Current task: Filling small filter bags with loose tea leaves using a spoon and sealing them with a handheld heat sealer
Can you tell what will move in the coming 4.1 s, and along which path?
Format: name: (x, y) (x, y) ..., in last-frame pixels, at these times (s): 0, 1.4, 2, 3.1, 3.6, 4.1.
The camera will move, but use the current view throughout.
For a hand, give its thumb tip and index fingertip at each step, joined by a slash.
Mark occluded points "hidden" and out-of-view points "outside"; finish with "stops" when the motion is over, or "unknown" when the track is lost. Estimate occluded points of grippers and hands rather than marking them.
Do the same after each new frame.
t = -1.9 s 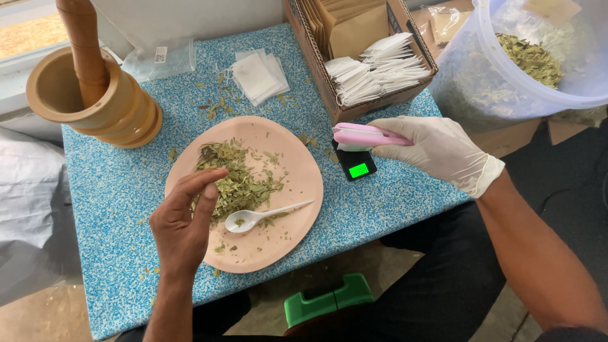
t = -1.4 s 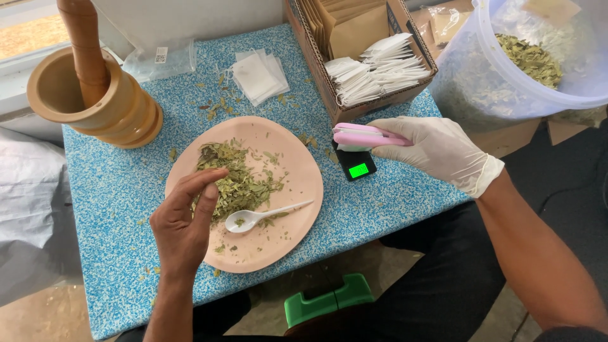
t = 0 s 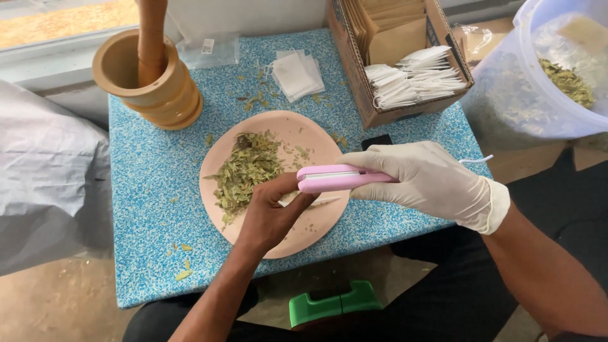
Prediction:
pink handheld heat sealer: (366, 176) (440, 155) stops
filled white tea bag: (291, 198) (286, 175) (287, 181) (380, 59) hidden hidden
left hand: (317, 192)/(321, 177) (274, 183)/(279, 182) (269, 184)/(279, 176) (261, 180)/(264, 161) (190, 164)/(190, 148) (202, 172)/(202, 156)
right hand: (352, 194)/(337, 160) (435, 143)/(444, 127) (294, 166)/(292, 160) (392, 49)/(380, 46) (368, 30)/(375, 27) (314, 93)/(297, 75)

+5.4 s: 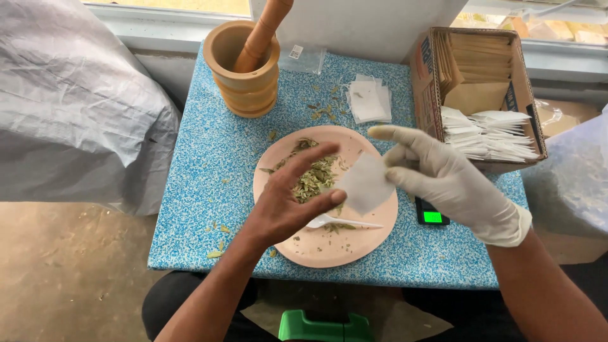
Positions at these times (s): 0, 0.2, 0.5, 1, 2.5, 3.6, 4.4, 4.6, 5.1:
white filter bag: (367, 182) (358, 196) (321, 159) (336, 171) (346, 203) (349, 193) (347, 198) (348, 196) (338, 200)
left hand: (345, 198)/(335, 144) (356, 202)/(356, 193) (325, 168)/(322, 156) (329, 178)/(312, 146) (349, 202)/(345, 196) (346, 211)/(344, 183) (341, 206)/(344, 176) (341, 207)/(342, 183) (322, 193)/(324, 191)
right hand: (386, 178)/(373, 132) (374, 183)/(364, 139) (336, 215)/(333, 182) (350, 187)/(347, 188) (360, 203)/(360, 192) (375, 204)/(355, 195) (369, 200)/(350, 192) (352, 205)/(347, 196) (352, 219)/(337, 197)

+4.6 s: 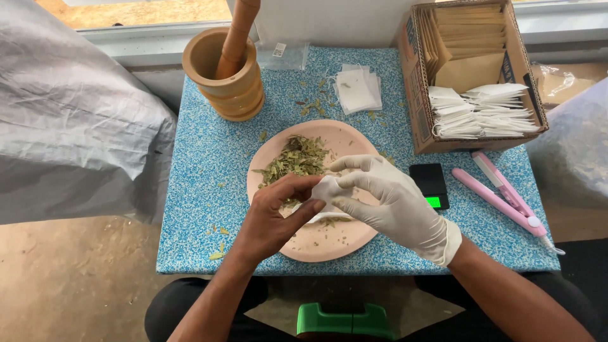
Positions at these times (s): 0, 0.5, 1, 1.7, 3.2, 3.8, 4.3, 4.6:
white filter bag: (329, 191) (320, 195) (324, 198) (252, 175) (298, 201) (298, 198) (306, 205) (307, 204)
white plastic spoon: (331, 216) (331, 216) (331, 216) (323, 214) (337, 192) (363, 187) (348, 195) (339, 194)
left hand: (324, 202)/(323, 179) (305, 190)/(309, 188) (339, 228)/(327, 167) (259, 185)/(258, 146) (294, 213)/(308, 186) (302, 211)/(307, 178) (310, 217)/(319, 182) (309, 216)/(317, 180)
right hand: (333, 199)/(328, 191) (335, 214)/(316, 193) (336, 204)/(327, 200) (335, 227)/(340, 207) (352, 191)/(345, 186) (387, 188)/(369, 179) (371, 194)/(359, 185) (371, 187)/(349, 185)

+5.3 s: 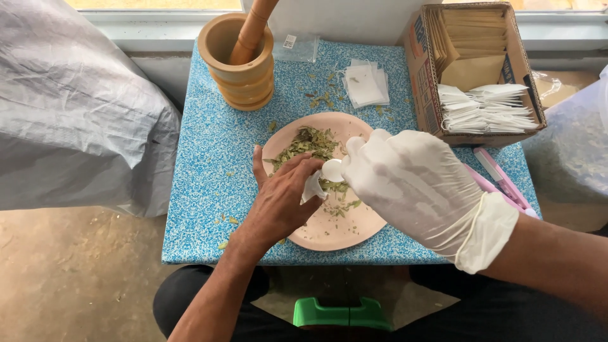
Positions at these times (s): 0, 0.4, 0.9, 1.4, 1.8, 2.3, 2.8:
white filter bag: (313, 188) (277, 162) (282, 164) (280, 169) (281, 173) (303, 187) (307, 188)
white plastic spoon: (336, 170) (357, 200) (329, 204) (340, 182) (351, 180) (358, 173) (332, 171)
left hand: (320, 198)/(322, 169) (294, 178)/(282, 149) (297, 180)/(289, 144) (290, 186)/(288, 148) (291, 189)/(292, 153) (312, 202)/(315, 173) (313, 201)/(314, 169)
right hand: (379, 153)/(375, 186) (383, 197)/(369, 193) (351, 202)/(342, 198) (360, 185)/(353, 176) (371, 181)/(360, 174) (387, 173)/(370, 164) (377, 157)/(366, 172)

